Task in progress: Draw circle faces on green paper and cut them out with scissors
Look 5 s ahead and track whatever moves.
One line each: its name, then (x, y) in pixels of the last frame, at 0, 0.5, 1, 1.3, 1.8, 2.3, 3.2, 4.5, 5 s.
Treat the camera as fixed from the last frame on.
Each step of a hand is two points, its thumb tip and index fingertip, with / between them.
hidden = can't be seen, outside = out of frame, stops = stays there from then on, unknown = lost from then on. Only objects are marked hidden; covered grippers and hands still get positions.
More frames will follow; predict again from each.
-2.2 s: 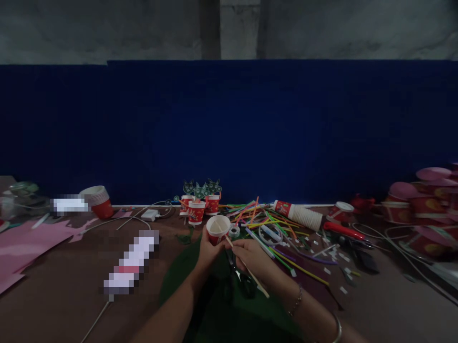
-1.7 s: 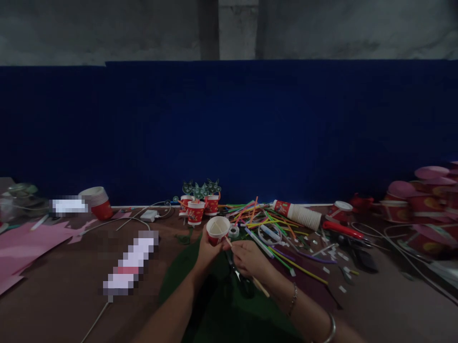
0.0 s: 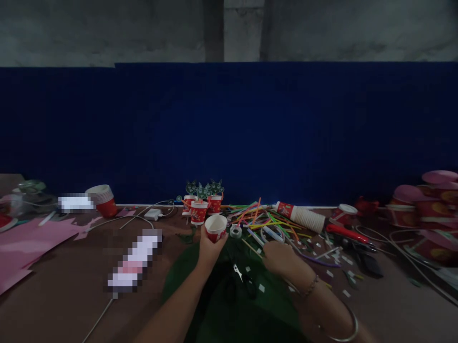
red and white paper cup: (215, 228) (219, 230) (229, 235) (236, 239) stops
black-handled scissors: (240, 275) (239, 274) (251, 245) (250, 250) (249, 251) (249, 246) (245, 252) stops

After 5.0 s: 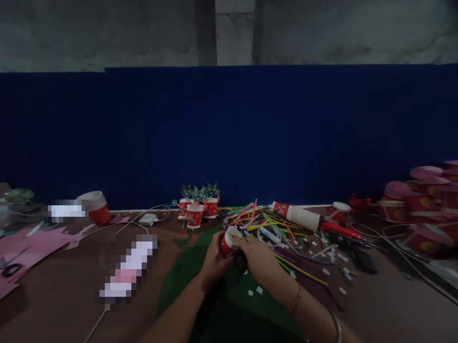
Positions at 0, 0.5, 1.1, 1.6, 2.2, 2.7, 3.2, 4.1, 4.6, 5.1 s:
black-handled scissors: (241, 253) (241, 253) (242, 251) (241, 251) (242, 248) (244, 248) (238, 259) (239, 257) (239, 258) (238, 264)
left hand: (237, 251)/(230, 234) (238, 251)/(230, 236) (235, 251)/(230, 238) (238, 251)/(230, 232) (237, 250)/(230, 232) (235, 254)/(232, 235) (237, 254)/(231, 233) (239, 252)/(232, 232) (236, 256)/(236, 236) (231, 248)/(212, 223)

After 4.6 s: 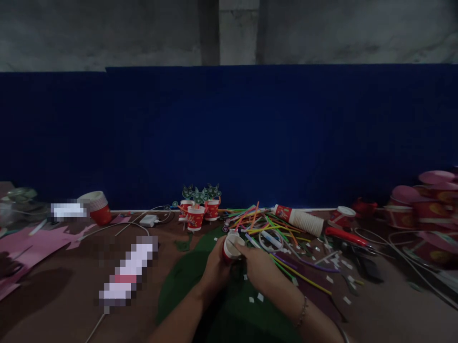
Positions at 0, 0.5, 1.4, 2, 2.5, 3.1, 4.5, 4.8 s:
red and white paper cup: (233, 247) (224, 242) (218, 238) (229, 244) stops
black-handled scissors: (240, 262) (240, 269) (238, 285) stops
left hand: (237, 261)/(237, 240) (232, 251)/(213, 226) (228, 244)/(212, 226) (236, 257)/(219, 227) (215, 235)/(216, 234) (217, 239)/(215, 231) (236, 255)/(228, 237) (236, 255)/(228, 237)

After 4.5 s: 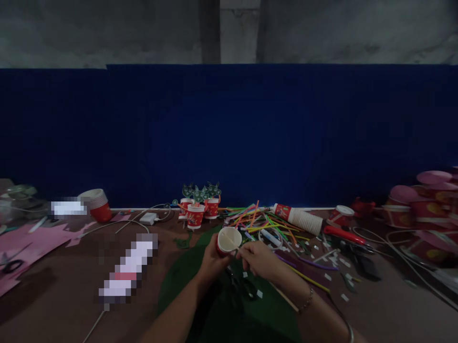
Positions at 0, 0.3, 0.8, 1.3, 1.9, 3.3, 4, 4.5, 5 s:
red and white paper cup: (228, 242) (228, 241) (229, 243) (229, 243) (228, 245) (228, 247) (221, 243) (228, 252) (229, 255)
thin wooden stick: (263, 273) (265, 276) (265, 278) (263, 278) (253, 265) (268, 245) (279, 221) (262, 254) (263, 252)
left hand: (236, 253)/(228, 236) (236, 253)/(227, 236) (237, 255)/(229, 236) (237, 255)/(228, 237) (234, 252)/(228, 240) (240, 255)/(235, 240) (216, 234)/(229, 236) (223, 239)/(239, 250) (226, 243)/(242, 256)
right hand: (241, 251)/(238, 261) (243, 252)/(239, 261) (241, 252)/(238, 263) (240, 253)/(236, 264) (236, 256)/(244, 277) (256, 223)/(256, 234) (287, 208)/(280, 215) (241, 249)/(239, 247) (244, 253)/(247, 256)

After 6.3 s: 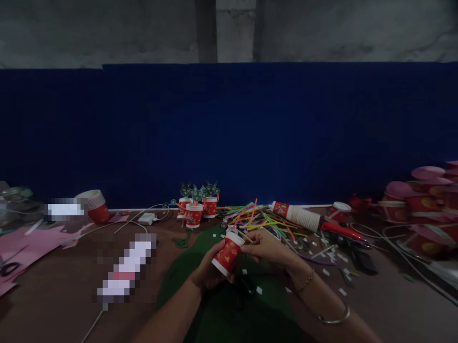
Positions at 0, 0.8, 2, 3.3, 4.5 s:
red and white paper cup: (228, 253) (228, 255) (226, 251) (235, 244) (230, 241)
thin wooden stick: (263, 250) (262, 251) (261, 259) (269, 252) (274, 246)
left hand: (225, 241)/(240, 251) (226, 241)/(240, 253) (224, 239)/(238, 249) (244, 260)/(236, 232) (237, 252)/(223, 230)
right hand: (240, 249)/(245, 254) (239, 251)/(244, 255) (244, 251)/(243, 249) (253, 246)/(243, 239) (260, 217)/(257, 203)

